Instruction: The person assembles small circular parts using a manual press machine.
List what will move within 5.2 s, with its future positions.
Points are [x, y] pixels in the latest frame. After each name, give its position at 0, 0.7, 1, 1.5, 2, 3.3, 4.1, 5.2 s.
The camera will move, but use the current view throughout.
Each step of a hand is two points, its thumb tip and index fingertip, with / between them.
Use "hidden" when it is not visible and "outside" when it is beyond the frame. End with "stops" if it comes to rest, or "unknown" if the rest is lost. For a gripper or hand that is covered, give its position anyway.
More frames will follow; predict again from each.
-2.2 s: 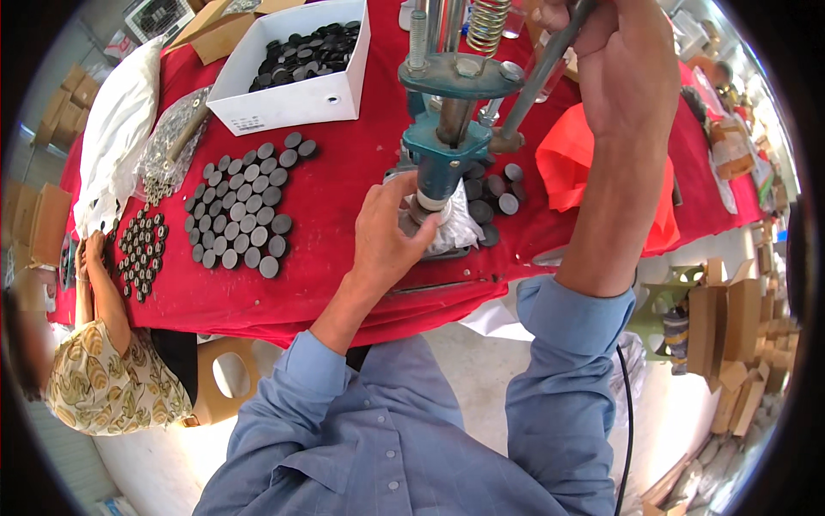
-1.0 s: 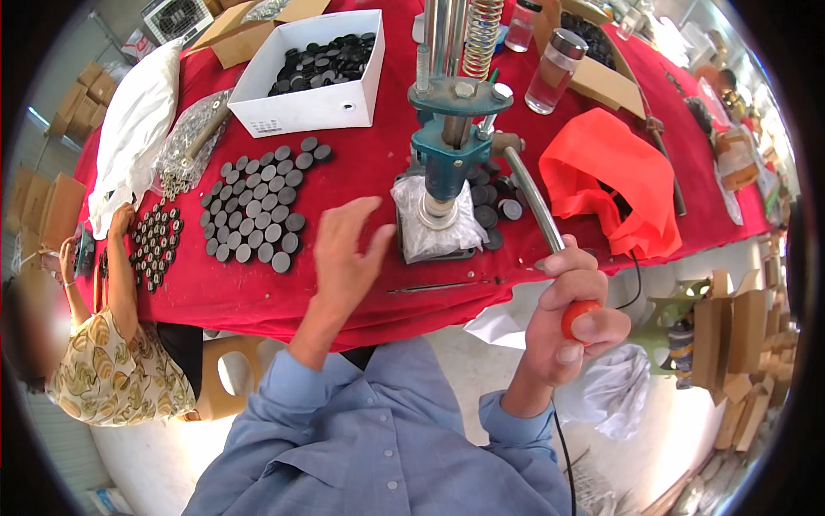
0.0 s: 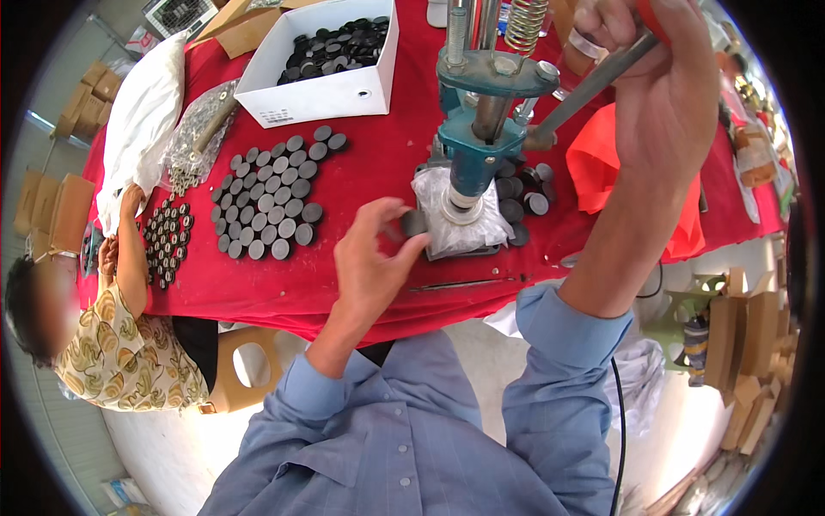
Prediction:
metal press lever with red knob: [593, 83] [605, 126] [576, 210] [581, 208] [608, 128] [603, 162] [590, 184] [605, 106]
dark round cap: [414, 223] [447, 209] hidden hidden hidden hidden hidden hidden
dark round cap: [304, 233] [304, 233] [318, 238] [342, 246] [441, 217] hidden hidden hidden
dark round cap: [312, 213] [312, 213] [312, 213] [312, 213] [312, 213] [414, 217] hidden hidden
dark round cap: [280, 249] [280, 249] [280, 249] [280, 249] [280, 249] [280, 249] [280, 249] [443, 207]
left hand: [422, 237]/[398, 204] [472, 216]/[446, 173] [356, 224]/[348, 201] [356, 256]/[338, 227] [465, 217]/[448, 172] [424, 227]/[401, 185] [448, 217]/[425, 176] [463, 218]/[441, 171]
right hand: outside [731, 136]/[681, 61] [617, 380]/[629, 333] [633, 355]/[645, 311] [737, 131]/[676, 64] [721, 229]/[693, 156] [660, 341]/[661, 274] [700, 43]/[645, 16]

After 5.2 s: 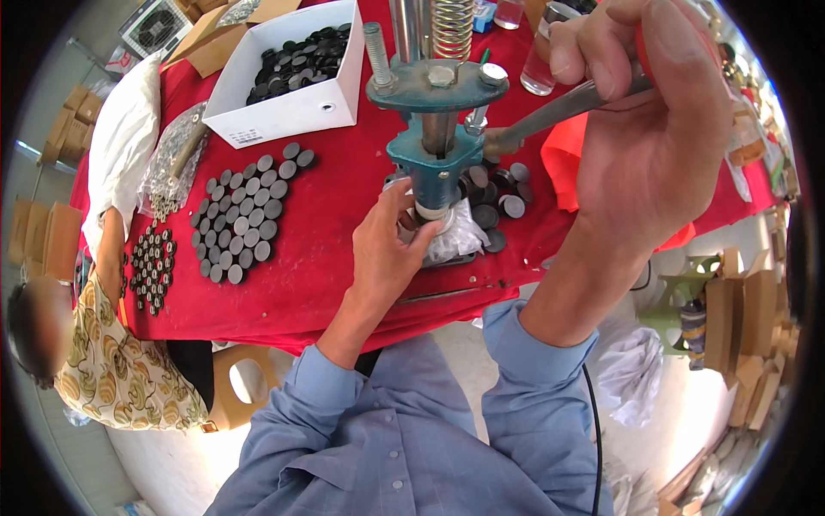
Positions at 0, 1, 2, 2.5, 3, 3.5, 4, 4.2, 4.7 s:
metal press lever with red knob: [567, 106] [546, 228] [540, 221] [556, 211] [571, 142] [542, 226] [558, 180] [560, 156] [558, 156]
dark round cap: hidden hidden [353, 261] [409, 221] [418, 218] hidden hidden hidden hidden
dark round cap: hidden hidden [352, 190] [352, 190] [352, 190] [360, 196] [402, 227] [408, 223] [418, 217]
left hand: [437, 227]/[410, 181] [238, 241]/[216, 227] [369, 280]/[369, 253] [420, 235]/[396, 200] [444, 225]/[414, 180] [366, 201]/[361, 181] [415, 234]/[392, 197] [423, 230]/[389, 190] [451, 221]/[408, 170]
right hand: [681, 20]/outside [563, 390]/[591, 332] [563, 386]/[586, 335] [619, 359]/[631, 273] [702, 142]/[645, 70] [561, 390]/[583, 340] [689, 269]/[662, 160] [711, 204]/[659, 103] [713, 230]/[663, 107]

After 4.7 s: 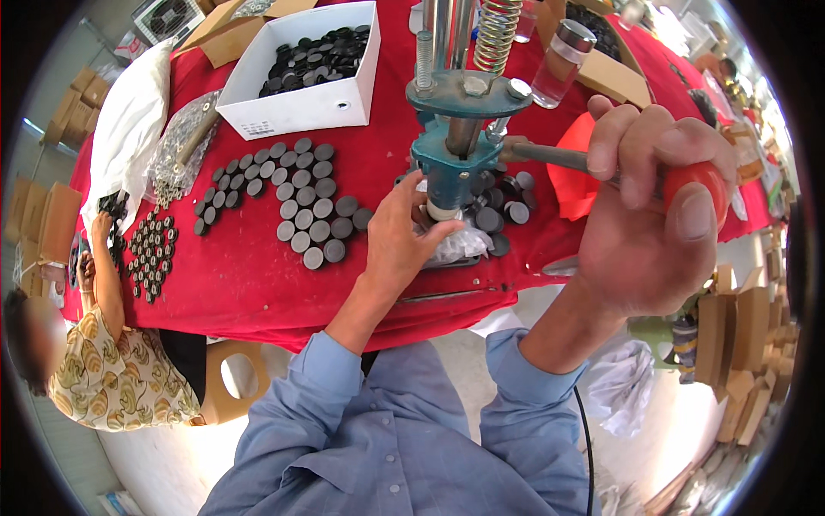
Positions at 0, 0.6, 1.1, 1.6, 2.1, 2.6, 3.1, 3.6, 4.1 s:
metal press lever with red knob: [580, 160] [553, 224] [576, 186] [585, 147] [568, 167] [560, 221] [568, 107] [570, 185] [562, 228]
dark round cap: [362, 218] [369, 222] [410, 227] [427, 219] [430, 221] hidden hidden hidden hidden
dark round cap: [346, 205] [346, 205] [346, 205] [346, 205] [346, 205] [344, 220] [429, 219] [427, 219] hidden
left hand: [459, 224]/[420, 172] [380, 229]/[374, 196] [412, 238]/[399, 202] [440, 234]/[417, 192] [436, 227]/[413, 187] [354, 229]/[356, 204] [431, 236]/[418, 196] [447, 229]/[423, 184] [317, 271]/[308, 252]
right hand: [709, 226]/[669, 123] [577, 383]/[601, 329] [671, 281]/[672, 192] [712, 171]/[661, 85] [690, 257]/[671, 173] [583, 376]/[617, 294] [704, 35]/[625, 4] [694, 321]/[676, 243] [611, 382]/[608, 319]

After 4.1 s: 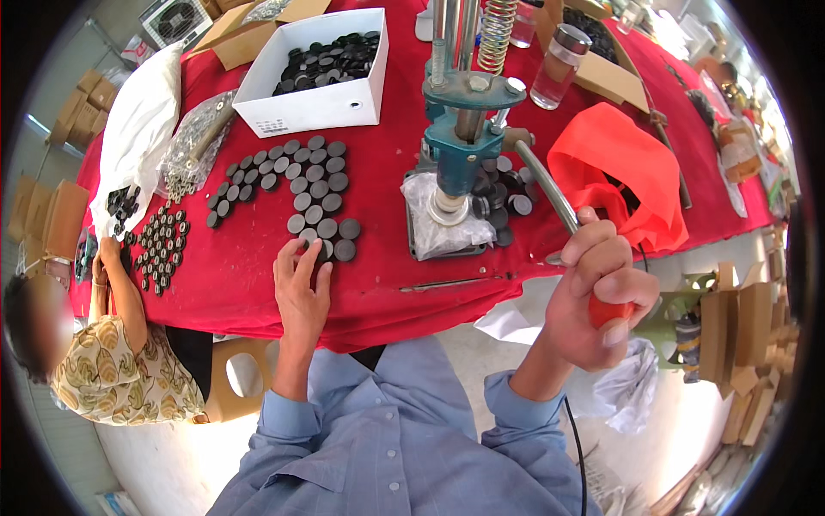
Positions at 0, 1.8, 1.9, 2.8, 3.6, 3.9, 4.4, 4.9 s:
metal press lever with red knob: [557, 200] [553, 204] [552, 203] [570, 131] [549, 200] [565, 186] [573, 152] [584, 147]
dark round cap: [344, 250] [350, 254] [350, 254] [433, 213] hidden hidden hidden hidden
dark round cap: [348, 228] [348, 228] [348, 228] [348, 228] [374, 236] [426, 213] [439, 209] [441, 207]
left hand: [326, 263]/[318, 244] [358, 267]/[352, 247] [358, 265]/[352, 246] [446, 219]/[428, 181] [382, 250]/[374, 231] [430, 227]/[419, 205] [439, 218]/[425, 172] [461, 210]/[431, 172]
right hand: [614, 340]/[606, 283] [603, 351]/[597, 298] [608, 350]/[600, 295] [710, 151]/[643, 96] [604, 350]/[594, 296] [649, 310]/[625, 242] [699, 207]/[645, 142] [702, 205]/[637, 133]

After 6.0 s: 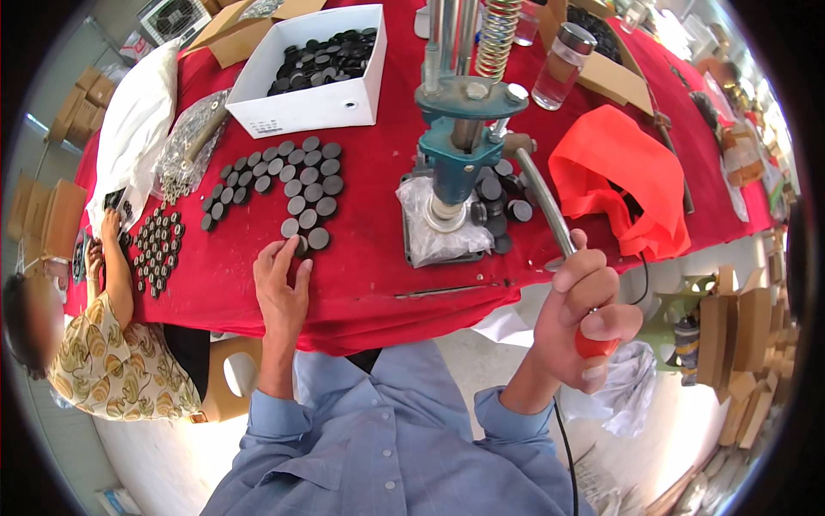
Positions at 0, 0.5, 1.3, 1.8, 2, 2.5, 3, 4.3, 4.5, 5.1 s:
metal press lever with red knob: [552, 215] [568, 164] [565, 175] [554, 204] [562, 172] [565, 154] [549, 210] [547, 206] [553, 196] [564, 119]
dark round cap: [298, 246] [364, 225] [433, 214] hidden hidden hidden hidden hidden hidden hidden
dark round cap: [317, 239] [317, 239] [317, 239] [341, 239] [377, 223] [429, 211] hidden hidden hidden hidden
dark round cap: [307, 218] [307, 218] [307, 218] [307, 218] [307, 218] [307, 218] hidden [308, 231] [311, 245] [429, 212]
left hand: [302, 259]/[293, 238] [374, 234]/[353, 209] [449, 221]/[423, 179] [350, 248]/[345, 222] [385, 234]/[372, 204] [449, 222]/[430, 177] [336, 224]/[335, 203] [320, 240]/[314, 222] [319, 252]/[311, 231] [452, 220]/[429, 182]
right hand: [595, 379]/[584, 323] [701, 247]/[653, 170] [687, 296]/[649, 215] [620, 361]/[607, 300] [680, 284]/[643, 202] [713, 222]/[649, 155] [603, 369]/[591, 307] [598, 373]/[583, 309] [625, 356]/[604, 286] [713, 114]/[626, 68]

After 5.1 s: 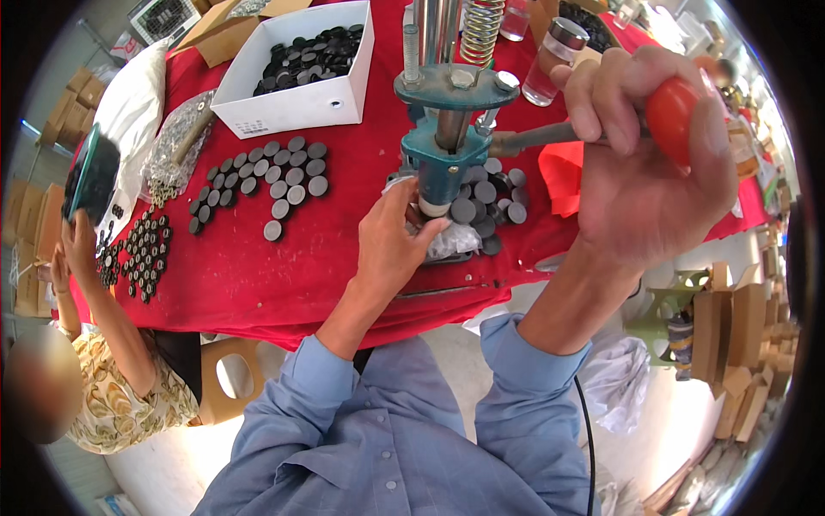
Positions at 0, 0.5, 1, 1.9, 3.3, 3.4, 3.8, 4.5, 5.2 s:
metal press lever with red knob: [565, 132] [544, 217] [576, 154] [542, 213] [562, 154] [559, 181] [539, 216] [566, 113] [541, 210]
dark round cap: [272, 230] [272, 230] [331, 229] hidden hidden hidden hidden hidden hidden
dark round cap: [295, 195] [295, 195] [295, 195] [295, 195] [295, 195] [295, 195] [306, 200] [421, 219] hidden
left hand: [443, 224]/[420, 184] [295, 231]/[282, 213] [340, 239]/[324, 216] [297, 204]/[287, 185] [451, 226]/[418, 179] [448, 226]/[415, 180] [317, 205]/[309, 185] [437, 228]/[419, 184] [315, 207]/[302, 187]
right hand: [724, 133]/[635, 79] [584, 389]/[574, 332] [731, 206]/[661, 132] [580, 394]/[572, 330] [732, 211]/[655, 146] [700, 303]/[645, 232] [582, 391]/[575, 337] [705, 56]/[613, 34] [579, 392]/[576, 340]

